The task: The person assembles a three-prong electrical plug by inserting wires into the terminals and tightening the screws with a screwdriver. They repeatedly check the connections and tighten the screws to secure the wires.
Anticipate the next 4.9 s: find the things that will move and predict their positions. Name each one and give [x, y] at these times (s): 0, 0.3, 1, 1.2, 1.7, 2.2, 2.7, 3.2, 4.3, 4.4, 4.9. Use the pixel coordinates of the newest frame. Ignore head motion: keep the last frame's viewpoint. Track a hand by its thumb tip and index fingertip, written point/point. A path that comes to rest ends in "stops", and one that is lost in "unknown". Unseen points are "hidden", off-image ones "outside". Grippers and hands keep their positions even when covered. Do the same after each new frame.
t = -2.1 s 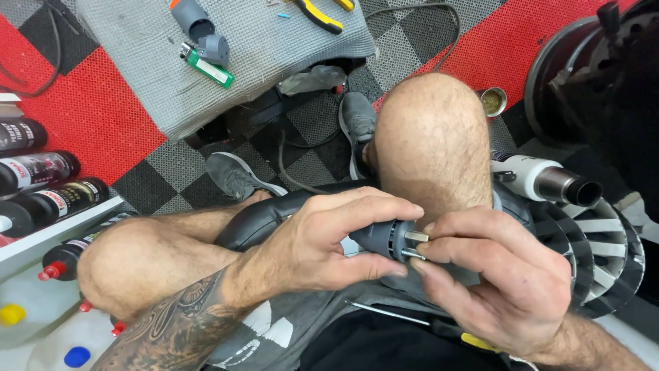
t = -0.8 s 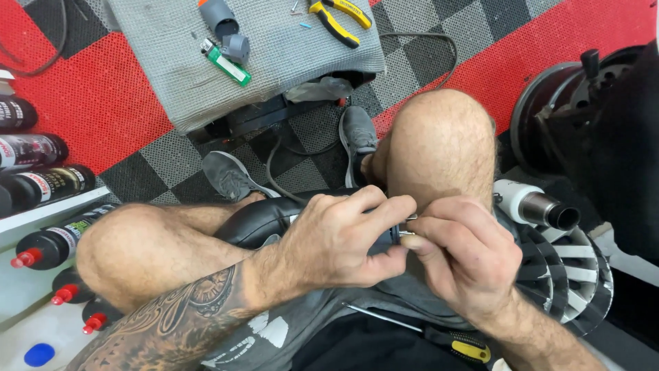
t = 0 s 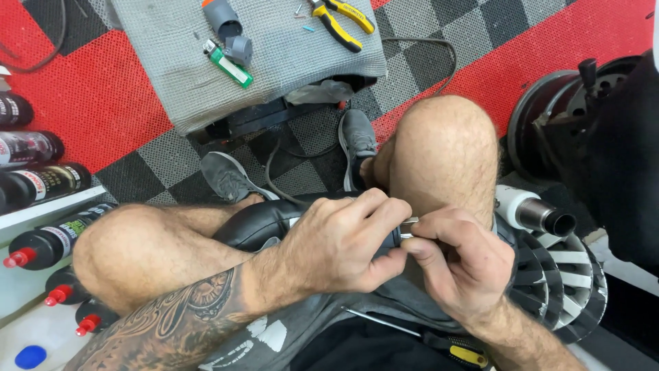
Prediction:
grey three-prong plug with cord: [390, 239] [387, 236] [393, 254] [390, 257] [392, 250] [385, 242] [389, 241] [394, 249] [393, 251] stops
small silver screw: [406, 236] [408, 247] hidden hidden hidden hidden [444, 224] hidden hidden hidden hidden
left hand: [401, 244]/[397, 219] [407, 256]/[405, 212] [426, 266]/[396, 238] [428, 277]/[402, 241] [409, 259]/[393, 235] [396, 252]/[388, 227] [411, 246]/[408, 225] [423, 263]/[413, 234] [422, 270]/[409, 238] [422, 269]/[408, 237] [417, 268]/[415, 232]
right hand: [408, 244]/[418, 234] [415, 255]/[416, 238] [409, 273]/[416, 248] [410, 274]/[416, 252] [416, 266]/[411, 252] [416, 250]/[416, 237] [462, 225]/[452, 209] [414, 280]/[432, 255] [406, 278]/[423, 258] stops

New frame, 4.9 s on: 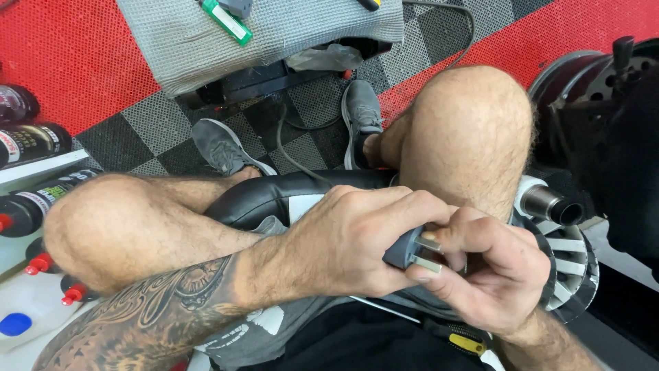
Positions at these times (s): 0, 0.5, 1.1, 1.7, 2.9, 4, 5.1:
grey three-prong plug with cord: [405, 249] [396, 249] [396, 229] [399, 252] [404, 217] [410, 215] [410, 214]
black and yellow screwdriver: [427, 325] [427, 325] [427, 325] [427, 325] [572, 279] [564, 252] [550, 267]
left hand: [441, 271]/[437, 227] [412, 258]/[420, 237] [413, 238]/[401, 207] [430, 275]/[417, 231] [443, 260]/[399, 207] [452, 243]/[402, 207] [443, 240]/[401, 201]
right hand: [418, 275]/[438, 254] [474, 274]/[491, 245] [439, 243]/[421, 229] [407, 293]/[412, 223] [599, 310]/[632, 283] [633, 287]/outside [598, 282]/[579, 257]

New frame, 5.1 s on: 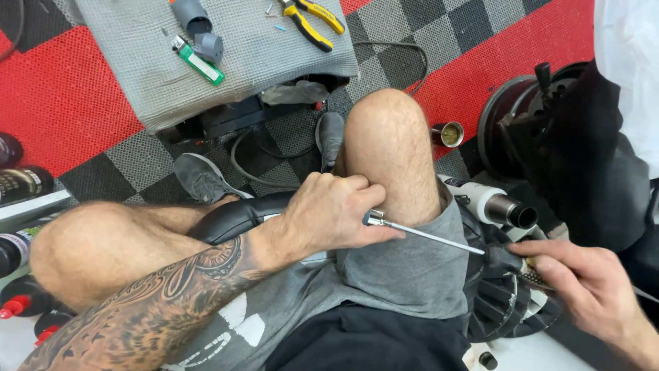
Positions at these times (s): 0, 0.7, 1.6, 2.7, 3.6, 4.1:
grey three-prong plug with cord: [370, 217] [353, 211] [360, 209] [346, 208] [337, 211] [336, 211]
black and yellow screwdriver: [494, 256] [489, 238] [485, 244] [461, 252] [453, 254] [454, 256]
left hand: [399, 238]/[361, 206] [385, 229]/[357, 205] [391, 230]/[354, 204] [346, 218]/[339, 198] [334, 220]/[332, 203] [329, 221]/[327, 207]
right hand: [538, 266]/[521, 247] [560, 261]/[566, 232] [508, 272]/[533, 247] [490, 271]/[474, 258] [481, 279]/[468, 262] [475, 281]/[471, 265]

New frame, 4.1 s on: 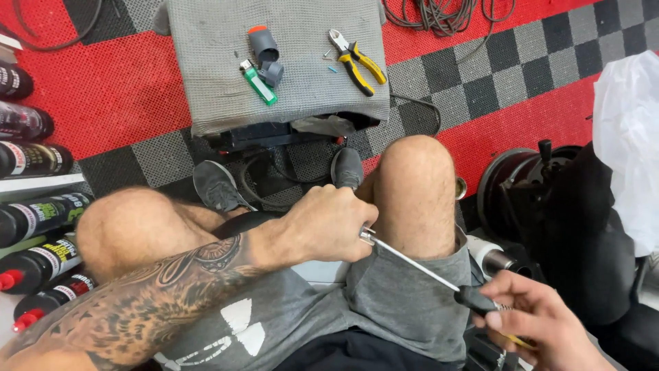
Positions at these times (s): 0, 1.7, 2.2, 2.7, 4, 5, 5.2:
grey three-prong plug with cord: [364, 234] [383, 251] [384, 249] [386, 252] [378, 250] [371, 252] [370, 248]
black and yellow screwdriver: [464, 295] [488, 308] [480, 311] [488, 309] [476, 313] [462, 315] [471, 303]
left hand: [358, 241]/[355, 229] [379, 259]/[375, 249] [381, 259]/[374, 244] [381, 262]/[376, 252] [377, 258]/[367, 239] [367, 257]/[362, 238] [365, 257]/[360, 249]
right hand: [484, 320]/[480, 306] [512, 335]/[511, 306] [500, 334]/[495, 316] [502, 332]/[504, 314] [492, 337]/[492, 313] [487, 335]/[477, 319] [495, 338]/[488, 308]

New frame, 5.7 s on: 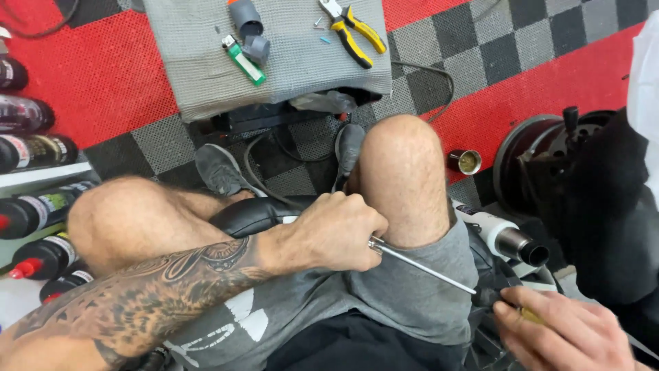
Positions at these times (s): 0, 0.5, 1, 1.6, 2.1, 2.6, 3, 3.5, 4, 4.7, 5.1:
grey three-prong plug with cord: [374, 243] [360, 219] [396, 254] [401, 253] [407, 259] [410, 263] [407, 262] [408, 267] [402, 261] [390, 244] [391, 255]
black and yellow screwdriver: [483, 297] [466, 317] [407, 334] [407, 334] [407, 334] [407, 334] [407, 334] [407, 334] [448, 339] [515, 346] [510, 333]
left hand: [367, 253]/[363, 245] [370, 239]/[366, 210] [401, 275]/[396, 254] [400, 275]/[405, 248] [425, 298]/[425, 245] [426, 309]/[428, 253] [426, 303]/[432, 250] [421, 305]/[431, 266] [417, 296]/[433, 249] [395, 263]/[405, 239] [393, 268]/[405, 247]
right hand: [496, 320]/[501, 307] [476, 340]/[470, 316] [403, 268]/[405, 246] [425, 256]/[421, 250] [443, 274]/[440, 255] [442, 286]/[444, 265] [450, 284]/[445, 263] [458, 284]/[448, 272] [423, 345]/[427, 329] outside/[522, 336] [545, 363]/[537, 328]

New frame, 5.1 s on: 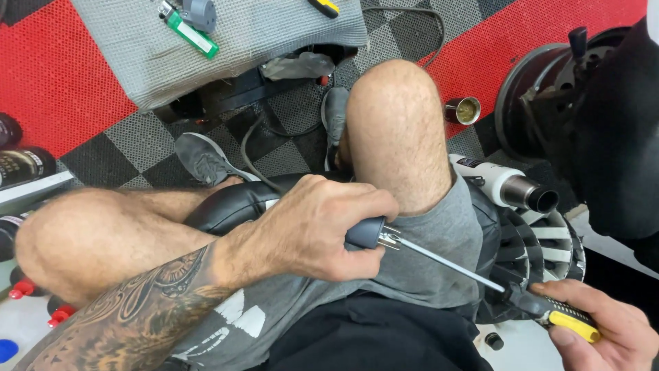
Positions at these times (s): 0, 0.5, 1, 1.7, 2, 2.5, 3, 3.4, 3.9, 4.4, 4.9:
grey three-prong plug with cord: [368, 233] [368, 238] [362, 246] [370, 231] [366, 230] [362, 229] [362, 230] [356, 235] [351, 234] [354, 236] [354, 230]
black and yellow screwdriver: [513, 295] [517, 276] [508, 271] [489, 275] [489, 281] [488, 269] [497, 267] [484, 269] [512, 269] [493, 275] [495, 282]
left hand: [372, 247]/[382, 222] [371, 246]/[371, 219] [362, 259]/[356, 237] [369, 244]/[359, 230] [369, 241]/[357, 224] [370, 241]/[358, 223] [366, 242]/[355, 225] [360, 245]/[347, 226] [355, 245]/[348, 231] [364, 246]/[362, 232] [388, 252]/[352, 227]
right hand: [552, 321]/[543, 284] [559, 308]/[571, 264] [548, 301]/[564, 276] [497, 296]/[497, 260] [547, 307]/[490, 258] [520, 294]/[505, 248] [512, 287]/[509, 258] [505, 294]/[487, 259] [521, 299]/[528, 255] [505, 305]/[508, 262] [499, 302]/[517, 284]

